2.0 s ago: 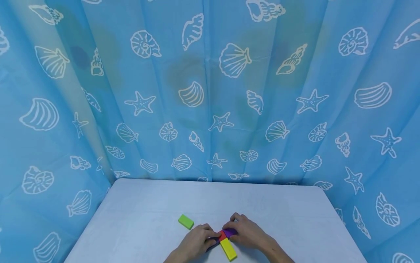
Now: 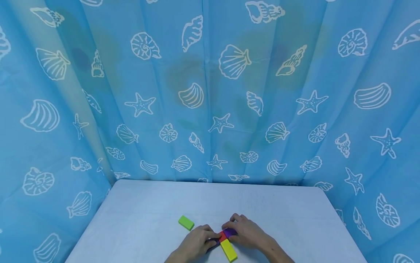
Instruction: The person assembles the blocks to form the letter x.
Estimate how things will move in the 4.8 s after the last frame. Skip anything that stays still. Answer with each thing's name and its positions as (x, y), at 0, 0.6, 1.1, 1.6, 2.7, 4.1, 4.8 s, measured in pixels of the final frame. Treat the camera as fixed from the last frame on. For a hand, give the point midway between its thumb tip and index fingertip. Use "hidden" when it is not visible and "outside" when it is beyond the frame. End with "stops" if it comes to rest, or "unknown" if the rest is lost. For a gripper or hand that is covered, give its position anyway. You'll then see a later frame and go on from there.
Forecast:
left hand: (222, 235) (222, 235) (222, 235) (223, 234) (207, 221) (189, 218) (189, 218)
right hand: (227, 231) (229, 228) (231, 234) (233, 235) stops

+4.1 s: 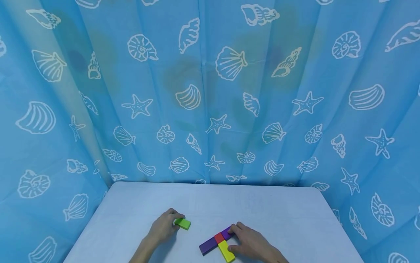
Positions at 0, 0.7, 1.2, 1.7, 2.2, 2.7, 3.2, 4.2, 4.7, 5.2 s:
green rectangular block: (183, 224) (183, 223) (183, 223) (184, 224) (185, 224) (189, 224) (193, 224) (207, 226) (212, 228) (213, 228)
left hand: (187, 219) (187, 219) (187, 219) (187, 219) (189, 219) (193, 220) (197, 219) (209, 221) (215, 223) (217, 222)

